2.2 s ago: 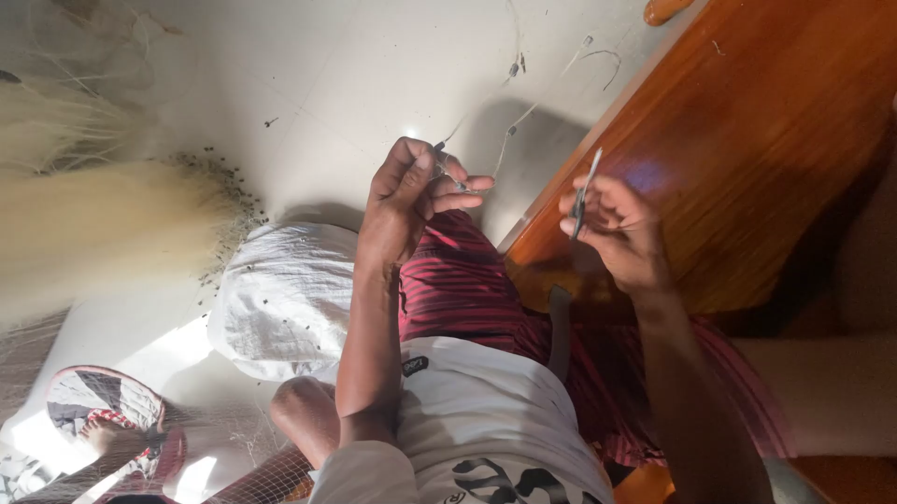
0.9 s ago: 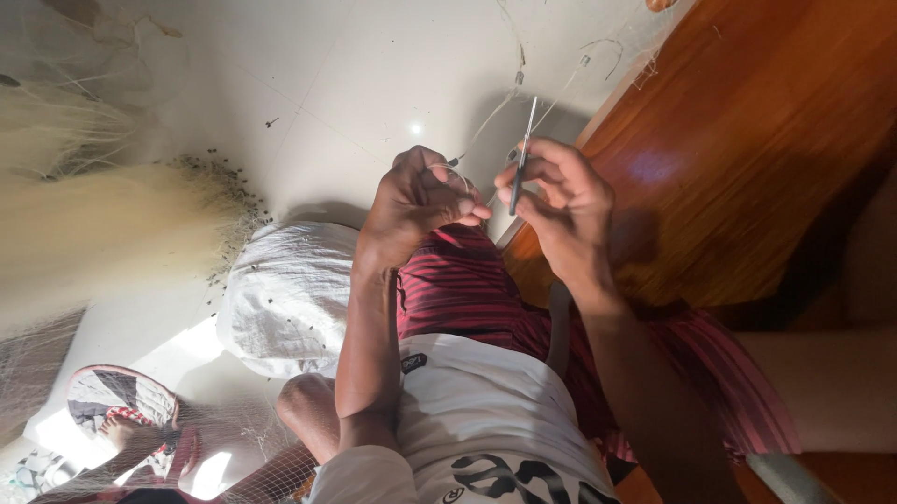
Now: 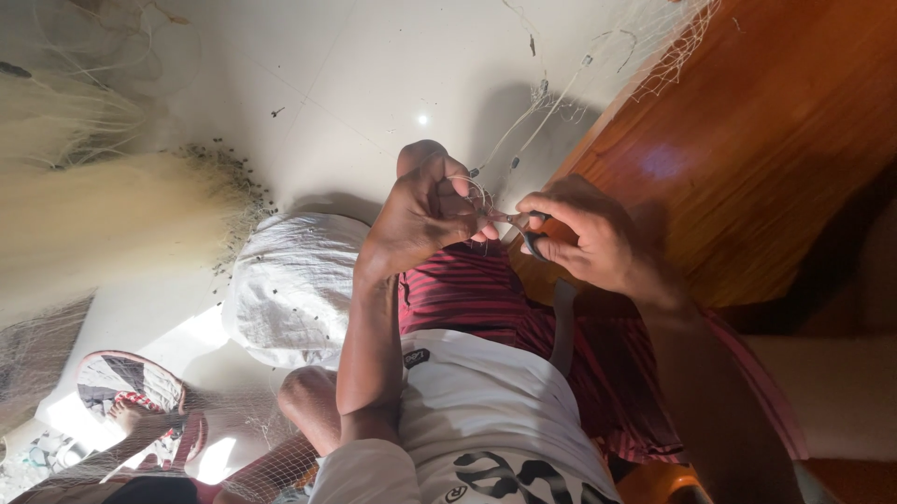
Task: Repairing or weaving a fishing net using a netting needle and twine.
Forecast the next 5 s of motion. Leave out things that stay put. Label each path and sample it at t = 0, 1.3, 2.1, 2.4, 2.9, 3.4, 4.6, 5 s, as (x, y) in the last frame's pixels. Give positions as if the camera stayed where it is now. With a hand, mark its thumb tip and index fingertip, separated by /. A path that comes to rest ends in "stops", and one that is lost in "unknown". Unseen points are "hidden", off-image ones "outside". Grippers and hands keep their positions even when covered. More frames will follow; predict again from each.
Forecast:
small black-handled scissors: (519, 223) (522, 245) (515, 213) (522, 214) (517, 215) (537, 219) (517, 227) (503, 236)
left hand: (481, 226)/(470, 195) (480, 240)/(479, 209) (477, 240)/(482, 209) (479, 238)/(482, 210) (482, 239)/(486, 213) (481, 236)/(486, 212) (479, 225)/(481, 210) (483, 230)/(488, 215)
right hand: (526, 245)/(520, 209) (523, 260)/(524, 242) (514, 214)/(513, 194) (524, 215)/(526, 193) (520, 214)/(513, 195) (535, 215)/(534, 200) (512, 244)/(517, 206) (495, 256)/(502, 211)

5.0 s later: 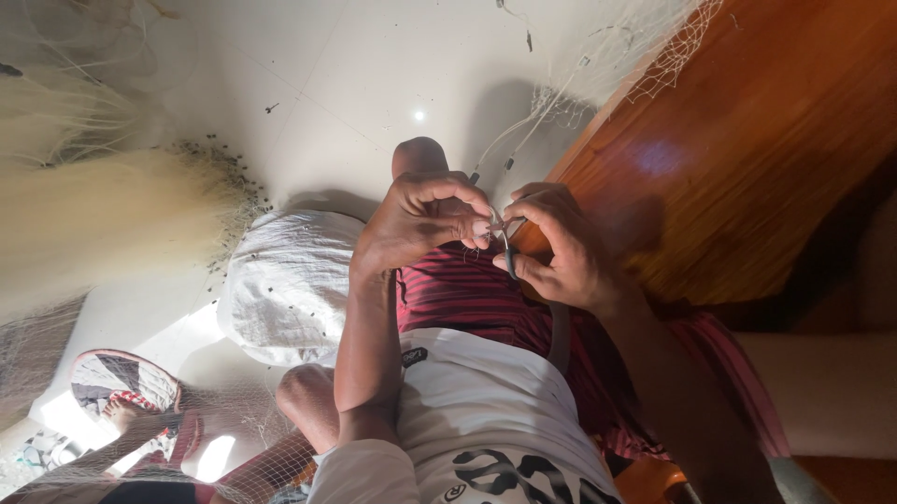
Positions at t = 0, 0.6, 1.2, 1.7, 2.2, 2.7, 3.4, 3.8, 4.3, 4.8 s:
small black-handled scissors: (505, 232) (497, 235) (505, 234) (652, 179) (627, 223) (632, 220) (632, 220) (632, 220) (623, 205) (618, 194)
fishing net with weighted line: (479, 182) (473, 176) (469, 178) (465, 173) (463, 159) (475, 168) (471, 175) (477, 176) (465, 178) (459, 175)
left hand: (484, 227)/(488, 212) (480, 225)/(483, 208) (475, 227)/(476, 211) (467, 202)/(465, 183) (469, 186)/(467, 147) (476, 195)/(476, 159) (471, 209)/(475, 180) (473, 216)/(478, 192) (462, 205)/(463, 179) (459, 203)/(459, 177)
right hand: (495, 253)/(503, 208) (485, 256)/(494, 217) (498, 245)/(504, 217) (629, 185)/(663, 179) (638, 220)/(638, 235) (503, 178)/(496, 156) (487, 172)/(486, 169) (549, 138)/(532, 155) (624, 211)/(646, 187) (611, 213)/(634, 198)

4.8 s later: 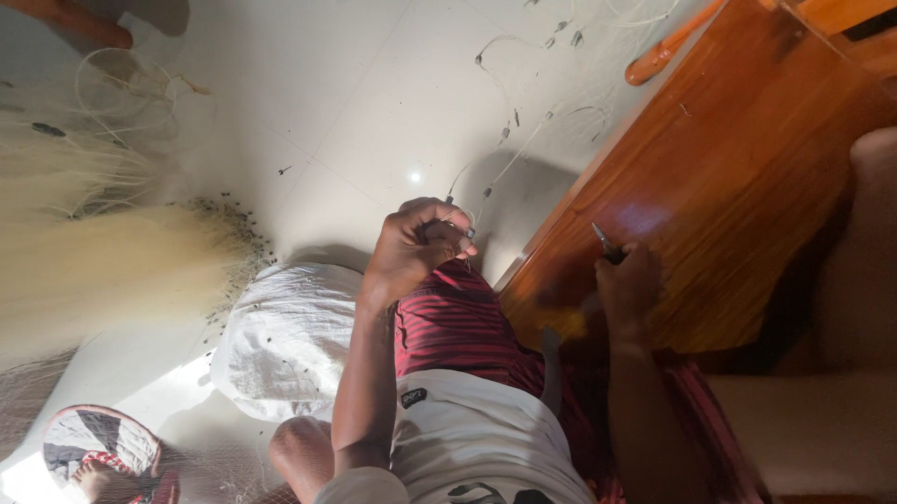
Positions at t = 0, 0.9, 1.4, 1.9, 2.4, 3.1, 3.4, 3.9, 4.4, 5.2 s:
small black-handled scissors: (608, 246) (610, 231) (501, 271) (500, 271) (526, 261) (643, 251) (641, 258) stops
fishing net with weighted line: (467, 221) (456, 217) (465, 222) (478, 234) (470, 231) (412, 196) (415, 194) (430, 203) (452, 231) (469, 226)
left hand: (465, 247)/(467, 223) (457, 238)/(455, 218) (464, 243)/(468, 221) (468, 258)/(477, 236) (462, 255)/(471, 230) (410, 222)/(404, 201) (406, 213)/(400, 196) (418, 218)/(413, 203) (424, 232)/(417, 208) (444, 249)/(446, 221)
right hand: (602, 263)/(623, 251) (603, 246)/(622, 228) (516, 298)/(488, 260) (513, 291)/(487, 259) (529, 272)/(516, 248) (628, 262)/(641, 259) (527, 237)/(557, 190) (486, 216)/(482, 212) (486, 267)/(474, 274) (477, 225)/(475, 225)

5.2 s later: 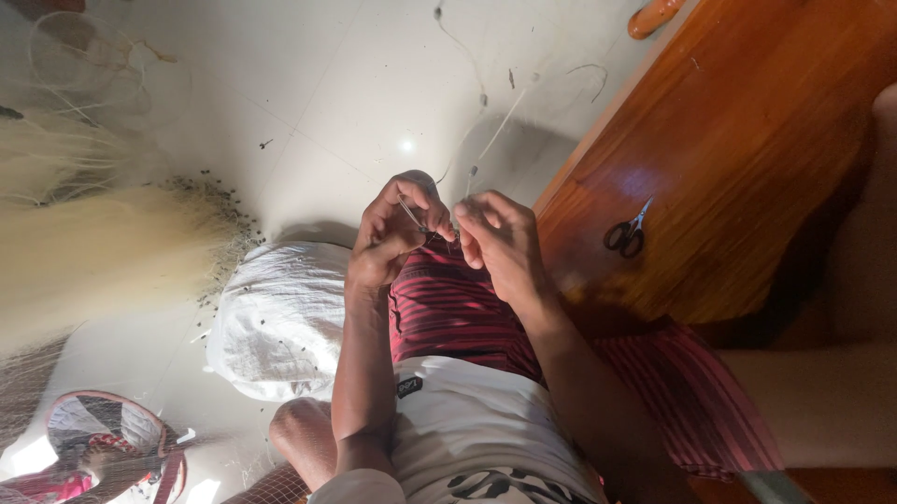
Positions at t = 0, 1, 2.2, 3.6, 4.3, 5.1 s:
small black-handled scissors: (629, 231) (629, 231) (617, 229) (507, 241) (474, 232) (474, 231)
fishing net with weighted line: (448, 210) (460, 200) (438, 168) (440, 173) (439, 174) (454, 187)
left hand: (424, 236)/(425, 206) (449, 214)/(446, 192) (446, 202)/(451, 199) (450, 202)/(453, 196) (447, 205)/(451, 194) (447, 211)/(454, 204)
right hand: (457, 208)/(455, 208) (468, 214)/(466, 212) (620, 203)/(638, 197) (499, 263)/(515, 219) (471, 246)/(489, 212) (476, 245)/(483, 210)

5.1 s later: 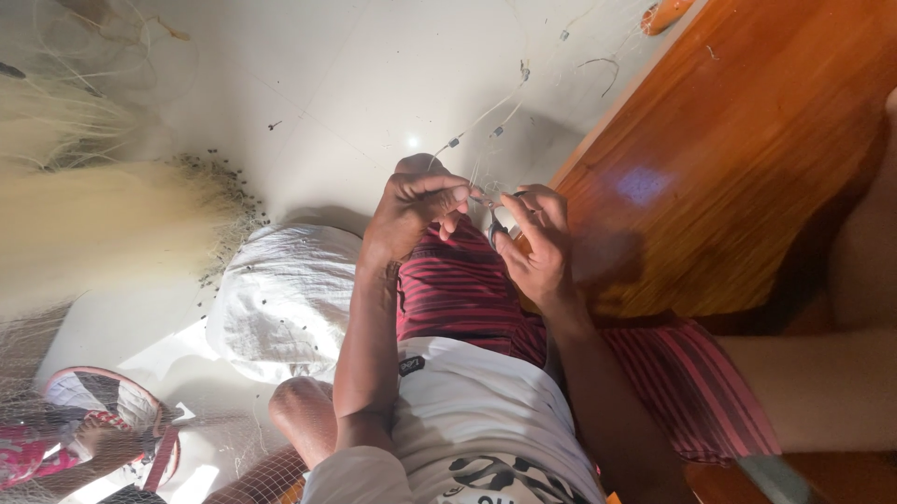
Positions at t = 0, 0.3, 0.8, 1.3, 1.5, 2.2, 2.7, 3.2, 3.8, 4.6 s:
small black-handled scissors: (493, 211) (490, 212) (491, 219) (485, 220) (486, 220) (527, 229) (508, 214) (509, 216) (488, 225) (486, 228)
fishing net with weighted line: (469, 168) (475, 172) (478, 180) (478, 179) (479, 179) (457, 157) (467, 173) (471, 177) (476, 184) (482, 186)
left hand: (461, 192)/(469, 186) (465, 200)/(476, 195) (466, 205)/(476, 199) (462, 207)/(476, 196) (466, 209)/(478, 198) (457, 180)/(472, 179) (467, 210)/(467, 208) (476, 218)/(476, 216) (478, 234)/(471, 229) (483, 242)/(468, 246)
right hand: (489, 229)/(499, 193) (487, 229)/(493, 197) (484, 230)/(490, 207) (476, 239)/(488, 205) (476, 237)/(489, 208) (508, 243)/(532, 211) (492, 232)/(512, 198) (494, 228)/(515, 196) (479, 240)/(493, 204) (475, 244)/(490, 208)

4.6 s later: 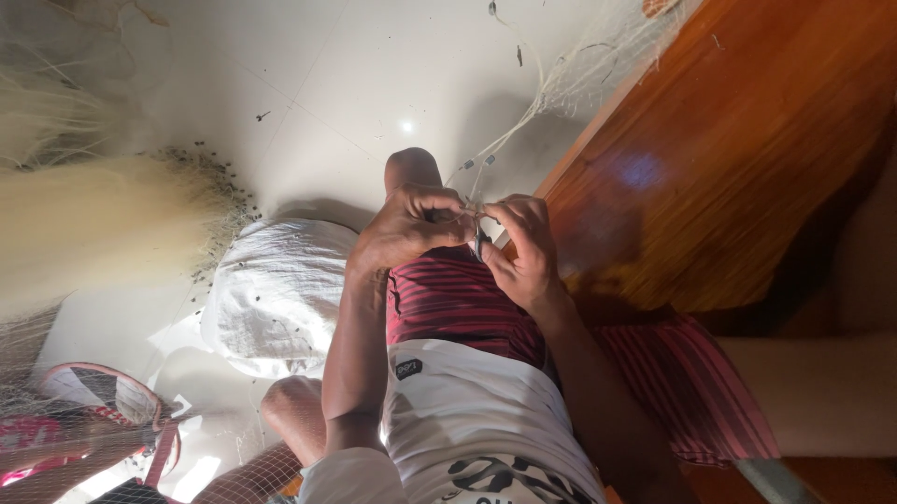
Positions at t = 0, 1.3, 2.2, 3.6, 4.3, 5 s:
small black-handled scissors: (478, 224) (521, 193) (501, 200) (494, 241) stops
left hand: (475, 239)/(459, 243) (471, 206)/(481, 195) (471, 212)/(474, 206) (471, 218)/(478, 207) (462, 206)/(468, 198) (459, 209)/(463, 196)
right hand: (467, 241)/(481, 204) (512, 210)/(519, 178) (479, 221)/(507, 182) (514, 249)/(473, 240) (513, 257)/(479, 244) (514, 254)/(483, 242)

